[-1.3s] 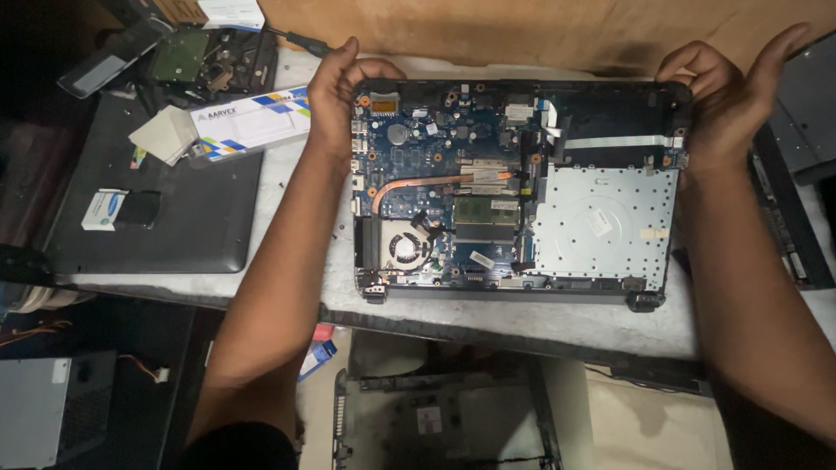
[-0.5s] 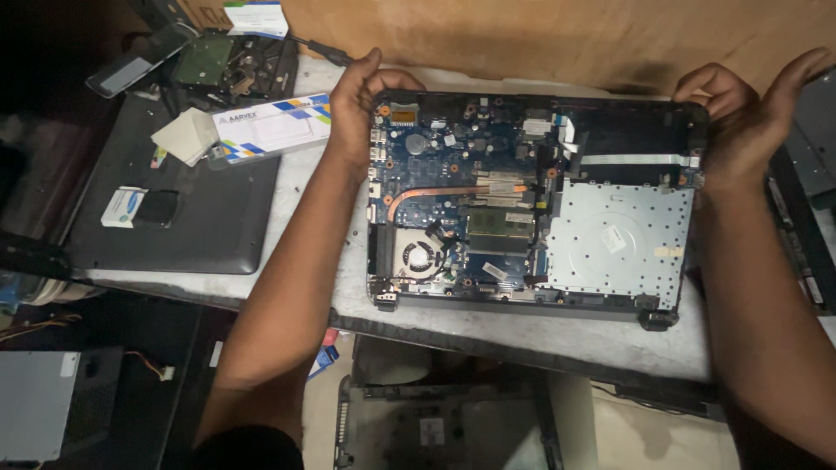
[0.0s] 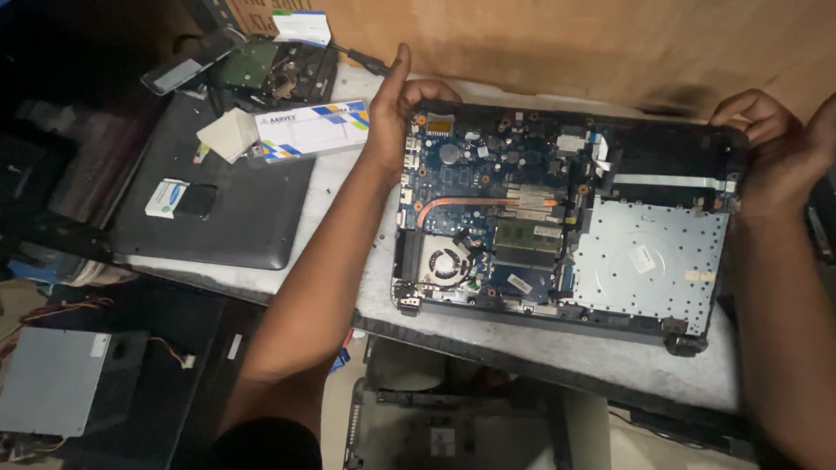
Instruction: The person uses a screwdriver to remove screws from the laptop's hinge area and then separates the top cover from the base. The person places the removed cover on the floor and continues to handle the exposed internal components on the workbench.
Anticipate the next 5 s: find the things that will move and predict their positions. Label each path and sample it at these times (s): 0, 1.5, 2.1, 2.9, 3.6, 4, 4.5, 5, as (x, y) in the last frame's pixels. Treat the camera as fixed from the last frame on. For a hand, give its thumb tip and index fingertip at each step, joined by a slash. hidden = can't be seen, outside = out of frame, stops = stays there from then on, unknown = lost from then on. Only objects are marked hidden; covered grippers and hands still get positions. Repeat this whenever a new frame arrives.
open laptop with exposed motherboard: (564, 222) (528, 220) (538, 224) (547, 219) (561, 216) (565, 213) (568, 208) (575, 209)
left hand: (399, 47)/(454, 109) (367, 49)/(431, 110) (377, 45)/(441, 116) (383, 50)/(443, 114) (397, 64)/(419, 102) (397, 75)/(443, 87) (411, 75)/(452, 91) (410, 75)/(456, 89)
right hand: outside/(727, 148) outside/(708, 139) outside/(718, 151) (828, 116)/(726, 150) (833, 125)/(751, 138) (824, 126)/(747, 138) (816, 127)/(745, 137) (805, 126)/(741, 136)

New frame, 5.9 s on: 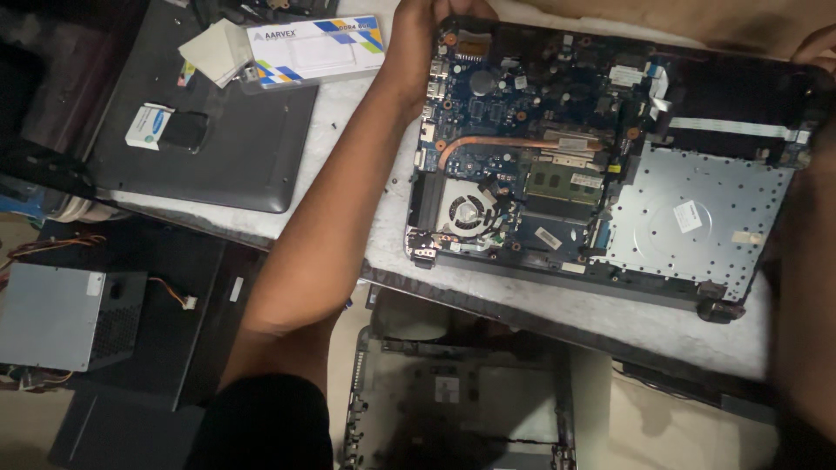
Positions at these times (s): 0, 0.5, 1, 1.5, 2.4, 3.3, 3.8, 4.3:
left hand: outside/(473, 24) outside/(480, 6) outside/(494, 17) outside/(480, 14) outside outside/(478, 7) outside/(462, 12) outside/(459, 9)
right hand: outside/(806, 76) outside outside outside outside unknown

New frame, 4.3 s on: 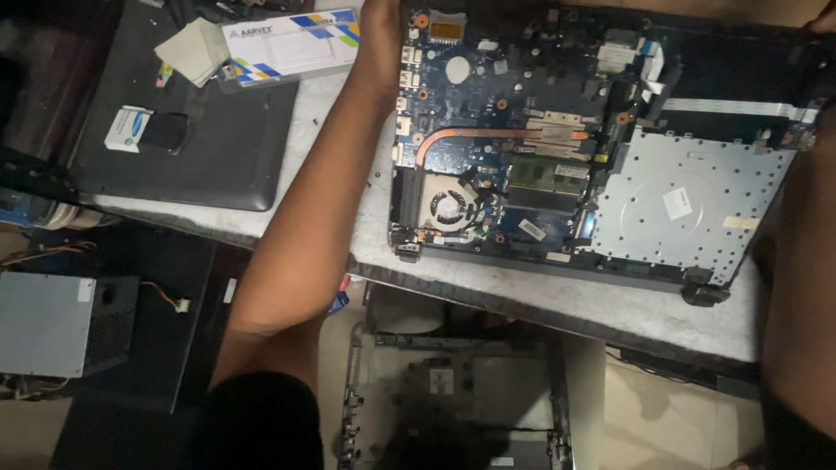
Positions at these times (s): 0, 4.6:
open laptop with exposed motherboard: (594, 141) (530, 180)
laptop bottom cover: (456, 405) (439, 428)
left hand: outside outside/(425, 40)
right hand: outside/(810, 52) (489, 384)/(491, 366)

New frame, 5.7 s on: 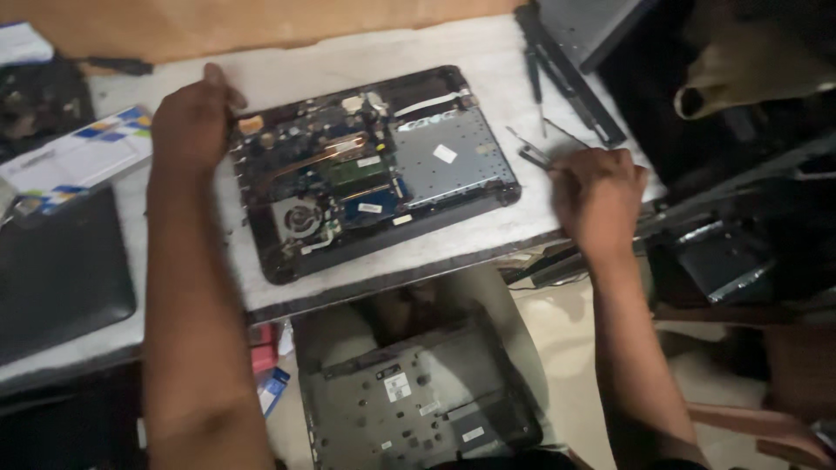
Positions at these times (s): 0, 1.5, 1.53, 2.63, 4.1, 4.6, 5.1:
open laptop with exposed motherboard: (371, 170) (386, 182) (386, 183) (401, 163) hidden hidden (373, 160)
laptop bottom cover: (418, 398) (418, 398) (418, 398) (418, 398) (418, 398) (429, 406) (509, 346)
pair of thin metal brackets: (549, 148) (419, 77) (419, 78) (460, 48) stops
left hand: (213, 67)/(239, 109) (213, 70)/(243, 110) (213, 70)/(243, 110) (236, 67)/(251, 86) unknown
right hand: (559, 174)/(559, 166) (451, 82)/(425, 71) (452, 81)/(425, 69) (496, 13)/(487, 15) (425, 323)/(417, 321) (454, 331)/(434, 322) (596, 288)/(591, 262)

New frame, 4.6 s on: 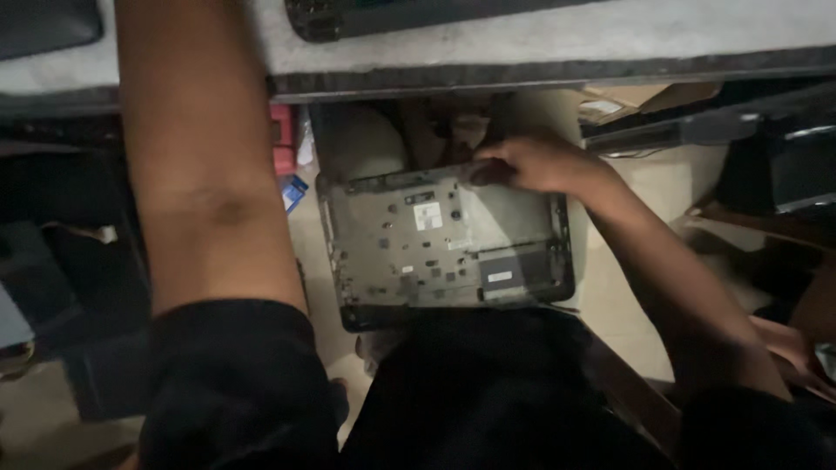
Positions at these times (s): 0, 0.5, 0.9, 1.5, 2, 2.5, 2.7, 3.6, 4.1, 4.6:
laptop bottom cover: (447, 245) (577, 206) outside outside outside outside outside outside outside outside
right hand: (493, 177)/(473, 163) (719, 158)/(728, 123) outside outside outside outside outside outside outside outside

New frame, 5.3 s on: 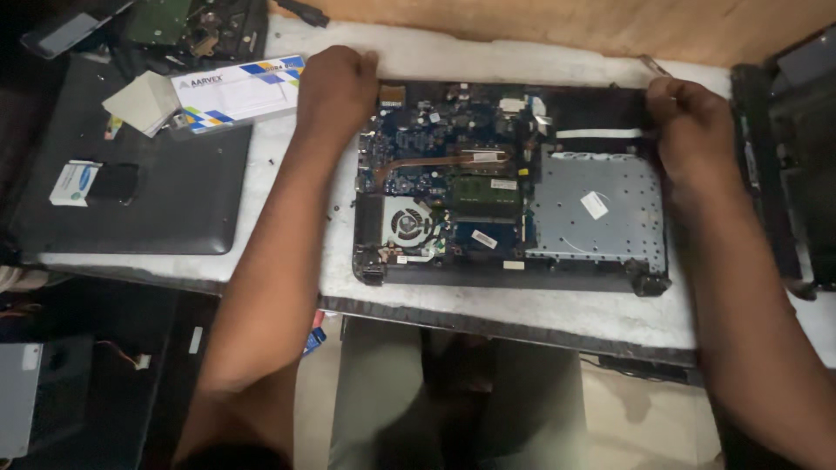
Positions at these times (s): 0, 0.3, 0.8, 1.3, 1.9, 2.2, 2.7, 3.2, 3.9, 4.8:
open laptop with exposed motherboard: (515, 185) (519, 175) (522, 160) (524, 171) (520, 174) (502, 175) (511, 173) (524, 169) (538, 167) (531, 166)
left hand: (376, 51)/(363, 79) (373, 14)/(375, 64) outside/(391, 35) outside/(406, 45) outside/(394, 47) outside/(389, 51) (301, 0)/(406, 59) outside/(416, 50) outside/(423, 51) outside/(420, 46)
right hand: (656, 92)/(646, 96) (684, 70)/(671, 66) (719, 53)/(716, 35) (741, 45)/(696, 57) (783, 47)/(742, 65) (763, 72)/(735, 69) (744, 90)/(720, 72) (739, 91)/(722, 74) (738, 90)/(722, 72) (737, 82)/(717, 70)

